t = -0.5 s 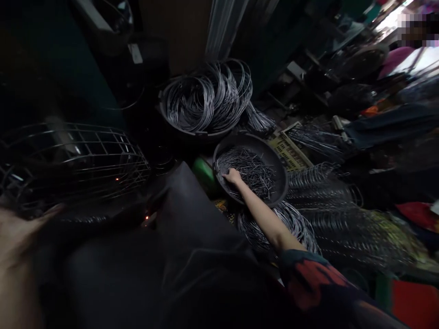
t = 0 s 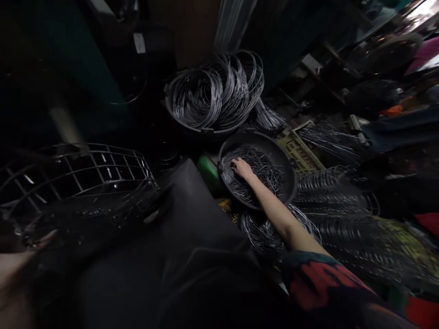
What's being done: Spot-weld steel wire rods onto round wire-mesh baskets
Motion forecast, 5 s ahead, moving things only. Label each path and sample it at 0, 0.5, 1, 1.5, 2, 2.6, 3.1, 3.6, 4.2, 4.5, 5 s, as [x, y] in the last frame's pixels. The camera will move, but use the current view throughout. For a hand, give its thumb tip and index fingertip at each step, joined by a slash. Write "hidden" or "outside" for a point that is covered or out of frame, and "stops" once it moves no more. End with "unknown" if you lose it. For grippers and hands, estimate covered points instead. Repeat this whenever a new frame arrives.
round wire-mesh basket: hidden [118, 219] [124, 214] [99, 218] [112, 207] [91, 210] [82, 206] [73, 202] [68, 197] [64, 195] [60, 185]
short steel wire rod: hidden hidden hidden [235, 172] [134, 209] [85, 204] hidden hidden hidden hidden hidden
right hand: [234, 167]/[232, 162] [229, 173]/[228, 173] [229, 179]/[228, 174] [230, 169]/[236, 170] [145, 217]/[148, 209] [114, 212]/[88, 210] [96, 216]/[86, 212] [86, 207]/[75, 204] [70, 190]/[59, 184] [71, 183]/[77, 179] [56, 165]/[64, 160]

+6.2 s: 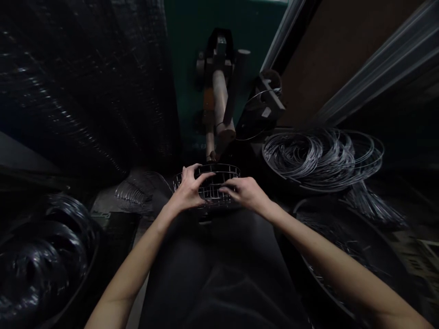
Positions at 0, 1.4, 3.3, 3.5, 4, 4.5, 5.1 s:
round wire-mesh basket: [214, 186] [211, 176] [209, 169] [213, 181] [212, 193] [223, 189] [222, 179]
short steel wire rod: hidden hidden [321, 228] [268, 226] [216, 210] hidden hidden
left hand: [211, 201]/[212, 173] [209, 183]/[207, 153] [197, 190]/[181, 152] [199, 200]/[182, 166] [202, 211]/[199, 186] [213, 205]/[210, 179] [212, 192]/[211, 167]
right hand: [220, 191]/[220, 189] [222, 173]/[215, 167] [317, 224]/[315, 225] [274, 225]/[276, 226] [219, 210]/[219, 212] [224, 204]/[215, 194] [227, 190]/[216, 185]

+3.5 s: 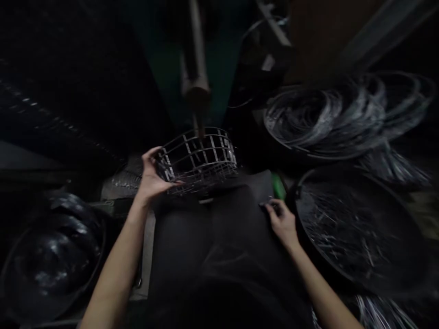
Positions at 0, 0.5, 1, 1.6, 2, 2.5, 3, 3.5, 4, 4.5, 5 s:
round wire-mesh basket: [197, 163] [195, 176] [209, 171] [206, 160] [206, 160] [197, 154] [196, 143] [195, 142] [192, 165] [205, 166] [206, 165]
short steel wire rod: [265, 204] [197, 196] hidden hidden hidden hidden hidden hidden hidden hidden hidden
left hand: [182, 186]/[157, 148] [187, 198]/[179, 170] [199, 190]/[192, 160] [197, 175]/[191, 146] [196, 174]/[190, 143] [194, 162]/[188, 130] [192, 149]/[185, 118] [177, 159]/[153, 122] [180, 180]/[161, 143] [196, 184]/[191, 157] [198, 184]/[193, 154]
right hand: [271, 203]/[274, 203] [199, 197]/[202, 198] [211, 187]/[201, 176] [213, 171]/[201, 167] [209, 166]/[199, 161] [204, 151]/[199, 146] [207, 132]/[209, 132] [253, 197]/[250, 201] [220, 191]/[217, 183] [211, 183]/[200, 177] [208, 180]/[203, 172]

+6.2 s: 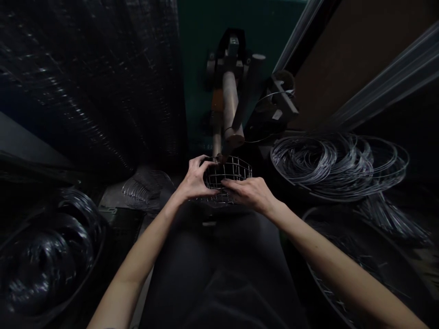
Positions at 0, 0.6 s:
left hand: [218, 192]/[216, 165] [218, 178]/[215, 155]
right hand: [229, 189]/[220, 181] [228, 174]/[223, 168]

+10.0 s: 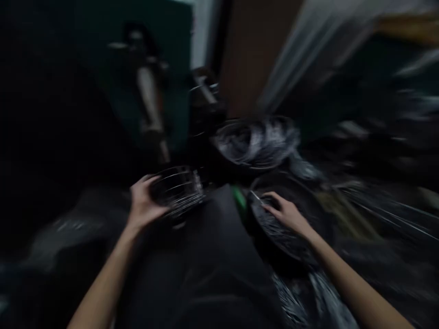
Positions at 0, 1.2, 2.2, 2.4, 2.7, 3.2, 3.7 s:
round wire-mesh basket: hidden [165, 185] [162, 179] [159, 177] [159, 171] [158, 171] [158, 195]
short steel wire rod: [257, 197] [165, 179] hidden hidden hidden hidden hidden
right hand: [262, 206]/[258, 201] [175, 192]/[166, 191] [169, 174]/[168, 172] [168, 167]/[170, 167] [168, 162]/[170, 162] [212, 205]/[210, 207] [171, 209]/[174, 208]

